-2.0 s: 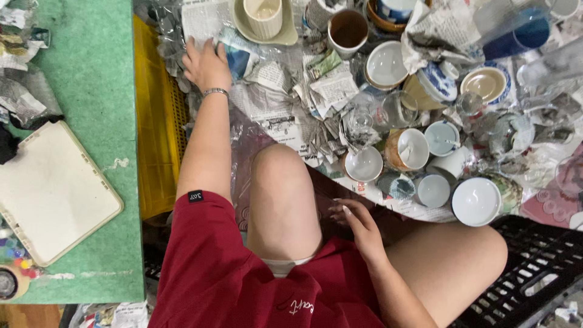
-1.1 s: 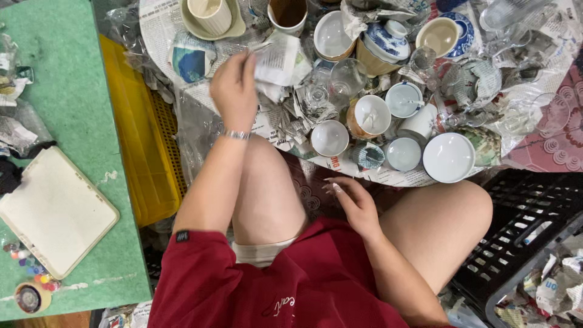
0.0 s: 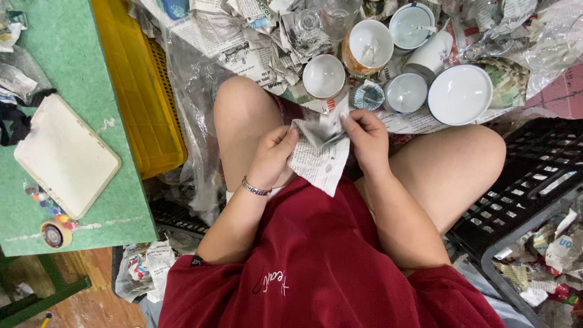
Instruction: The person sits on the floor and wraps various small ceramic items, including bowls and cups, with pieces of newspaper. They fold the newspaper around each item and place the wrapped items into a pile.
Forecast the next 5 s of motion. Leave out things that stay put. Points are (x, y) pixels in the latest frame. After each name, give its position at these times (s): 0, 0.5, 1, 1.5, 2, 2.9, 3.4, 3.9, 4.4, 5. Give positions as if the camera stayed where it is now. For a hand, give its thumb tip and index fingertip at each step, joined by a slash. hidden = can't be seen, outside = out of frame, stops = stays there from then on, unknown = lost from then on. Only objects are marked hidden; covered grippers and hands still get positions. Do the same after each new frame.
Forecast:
small torn newspaper piece with a blue corner: (321, 153) (322, 129) (294, 132) (273, 141) (276, 143) (275, 139) (275, 139) (274, 138) (260, 147) (259, 136)
small clear stemmed glass: (483, 46) (483, 46) (483, 46) (483, 46) (483, 46) (503, 43) (525, 36) (453, 97) (268, 171) (268, 169)
left hand: (298, 130)/(307, 136) (318, 142)/(284, 102) (257, 123)/(242, 105) (225, 127)/(212, 105) (287, 146)/(271, 120) (282, 154)/(257, 117) (281, 156)/(256, 117) (272, 167)/(264, 122) (227, 130)/(214, 106) (232, 135)/(205, 120)
right hand: (346, 120)/(345, 122) (344, 123)/(342, 121) (333, 123)/(331, 126) (315, 131)/(316, 132) (307, 139)/(309, 139) (491, 53)/(518, 22) (544, 53)/(546, 55) (463, 111)/(485, 99) (285, 175)/(282, 152) (286, 177)/(283, 153)

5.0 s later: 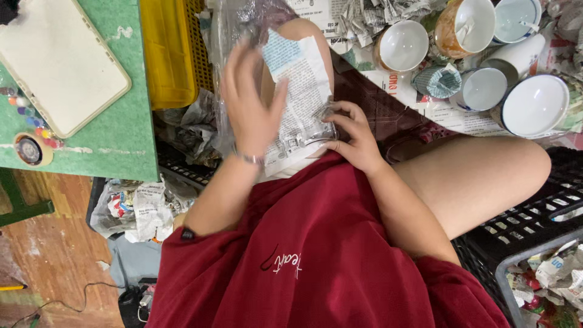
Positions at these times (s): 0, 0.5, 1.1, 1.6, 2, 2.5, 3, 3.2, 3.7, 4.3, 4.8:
small torn newspaper piece with a blue corner: (299, 96) (302, 92) (298, 86) (305, 101) (313, 113) (298, 82) (311, 98) (308, 96) (305, 91) (305, 81) (309, 78)
small clear stemmed glass: (305, 135) (306, 130) (303, 126) (318, 123) (291, 165) (301, 180) (310, 139) (304, 139) (311, 138) (311, 124) (307, 115)
left hand: (288, 84)/(263, 58) (304, 138)/(308, 124) (310, 147)/(308, 122) (287, 136)/(260, 103) (270, 89)/(287, 86) (332, 98)/(357, 96) (326, 69)/(328, 47) (302, 83)/(304, 71) (298, 155)/(307, 143) (300, 113)/(301, 90) (300, 127)/(297, 111)
right hand: (322, 148)/(326, 121) (322, 150)/(322, 122) (322, 138)/(320, 115) (336, 134)/(339, 113) (303, 171)/(303, 152) (326, 179)/(322, 163) (321, 146)/(329, 131) (315, 146)/(326, 131) (318, 152)/(323, 124) (313, 143)/(313, 124) (312, 131)/(314, 108)

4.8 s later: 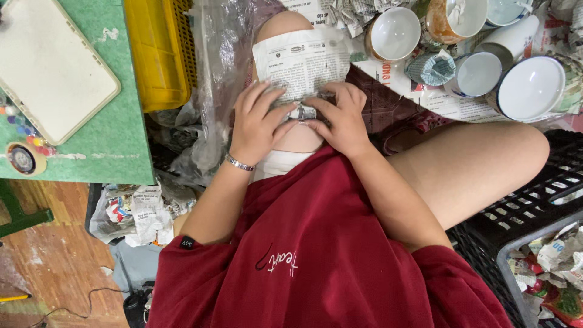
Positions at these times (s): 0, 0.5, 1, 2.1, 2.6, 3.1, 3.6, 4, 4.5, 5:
small torn newspaper piece with a blue corner: (301, 71) (305, 62) (307, 59) (320, 81) (312, 81) (311, 79) (328, 105) (356, 133) (359, 146) (350, 147)
small clear stemmed glass: (301, 109) (300, 94) (307, 84) (314, 85) (312, 82) (311, 79) (322, 103) (348, 134) (349, 146) (345, 148)
left hand: (294, 122)/(291, 105) (287, 91)/(281, 80) (294, 93)/(296, 77) (296, 86)/(295, 79) (299, 81)/(295, 70) (303, 99)/(301, 66) (307, 94)/(313, 77) (345, 140)/(358, 110) (349, 156)/(356, 127) (346, 166)/(353, 135)
right hand: (307, 125)/(308, 102) (314, 109)/(316, 88) (317, 107)/(322, 75) (323, 124)/(329, 108) (315, 101)/(312, 74) (314, 102)/(316, 64) (334, 101)/(338, 89) (369, 122)/(368, 104) (364, 163)/(385, 146) (355, 169)/(372, 133)

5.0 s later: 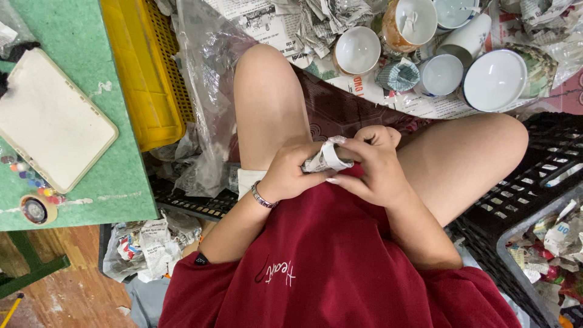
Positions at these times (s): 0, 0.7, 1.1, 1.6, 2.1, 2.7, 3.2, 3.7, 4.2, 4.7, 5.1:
small torn newspaper piece with a blue corner: (328, 157) (328, 134) (329, 138) (325, 141) (332, 172) (336, 146) (342, 172) (339, 163) (355, 136) (453, 99) (539, 33)
small clear stemmed glass: (323, 159) (324, 140) (326, 142) (323, 144) (330, 173) (334, 147) (342, 172) (339, 163) (355, 137) (453, 99) (539, 33)
left hand: (328, 175)/(329, 145) (312, 148)/(316, 116) (315, 147)/(322, 120) (320, 151)/(323, 124) (331, 194)/(337, 176) (326, 151)/(329, 137) (336, 187)/(337, 184) (340, 176)/(332, 158) (345, 153)/(346, 130) (327, 128)/(325, 103) (300, 116)/(300, 101)
right hand: (335, 176)/(343, 142) (315, 160)/(345, 138) (339, 140)/(358, 129) (339, 149)/(358, 135) (347, 190)/(329, 151) (345, 135)/(345, 130) (345, 169)/(346, 147) (346, 149)/(355, 153) (354, 132)/(356, 129) (454, 116)/(481, 89) (523, 45)/(558, 34)

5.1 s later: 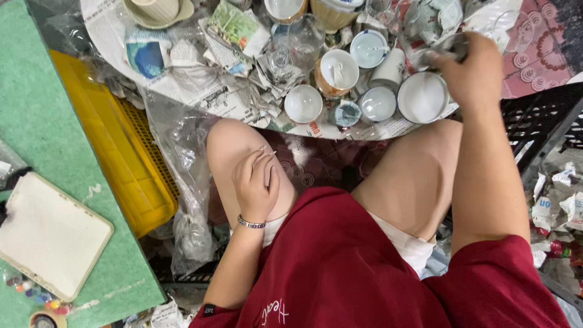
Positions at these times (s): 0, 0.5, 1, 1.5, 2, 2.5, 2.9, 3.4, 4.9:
small torn newspaper piece with a blue corner: (439, 53) (431, 59) (431, 53) (419, 50) stops
small clear stemmed glass: (439, 53) (431, 59) (431, 53) (419, 50) stops
larger newspaper piece with a light blue panel: (271, 73) (271, 73) (271, 73) (271, 73) (271, 73) (271, 73) (260, 78) (262, 78) (329, 150)
left hand: (273, 168)/(269, 156) (272, 167)/(271, 157) (272, 163)/(273, 156) (273, 161)/(274, 155) (275, 161)/(275, 156) (268, 146)/(266, 135) (259, 71)/(244, 75) (250, 62)/(244, 69) (323, 174)/(321, 156)
right hand: (434, 62)/(458, 47) (414, 71)/(441, 49) (414, 69)/(445, 38) (431, 73)/(460, 45) (357, 126)/(361, 107) (365, 114)/(369, 100) (367, 110)/(370, 98) (377, 107)/(377, 95) (341, 141)/(342, 135)

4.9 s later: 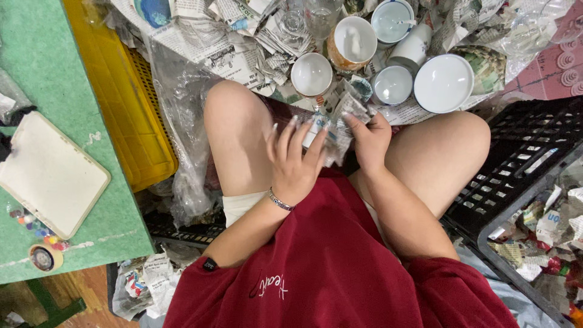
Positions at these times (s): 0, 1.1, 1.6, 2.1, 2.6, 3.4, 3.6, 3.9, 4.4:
larger newspaper piece with a light blue panel: (335, 126) (296, 138) (283, 120) (258, 122) (252, 129) (248, 124) (249, 120) (244, 111) (243, 127)
white cup with blue stripes: (393, 22) (393, 22) (393, 22) (393, 22) (393, 22) (405, 16) (426, 23) (241, 182) (273, 165)
left hand: (323, 150)/(323, 129) (262, 127)/(263, 128) (221, 146)/(215, 159) (273, 181)/(271, 153) (284, 173)/(275, 144) (283, 174)/(271, 142) (287, 180)/(271, 142) (286, 164)/(266, 134) (274, 203)/(232, 151)
right hand: (349, 118)/(352, 112) (310, 158)/(308, 133) (336, 114)/(328, 119) (284, 89)/(288, 98) (404, 68)/(397, 44) (418, 39)/(425, 31) (421, 63)/(429, 63) (267, 192)/(265, 186) (289, 180)/(284, 174)

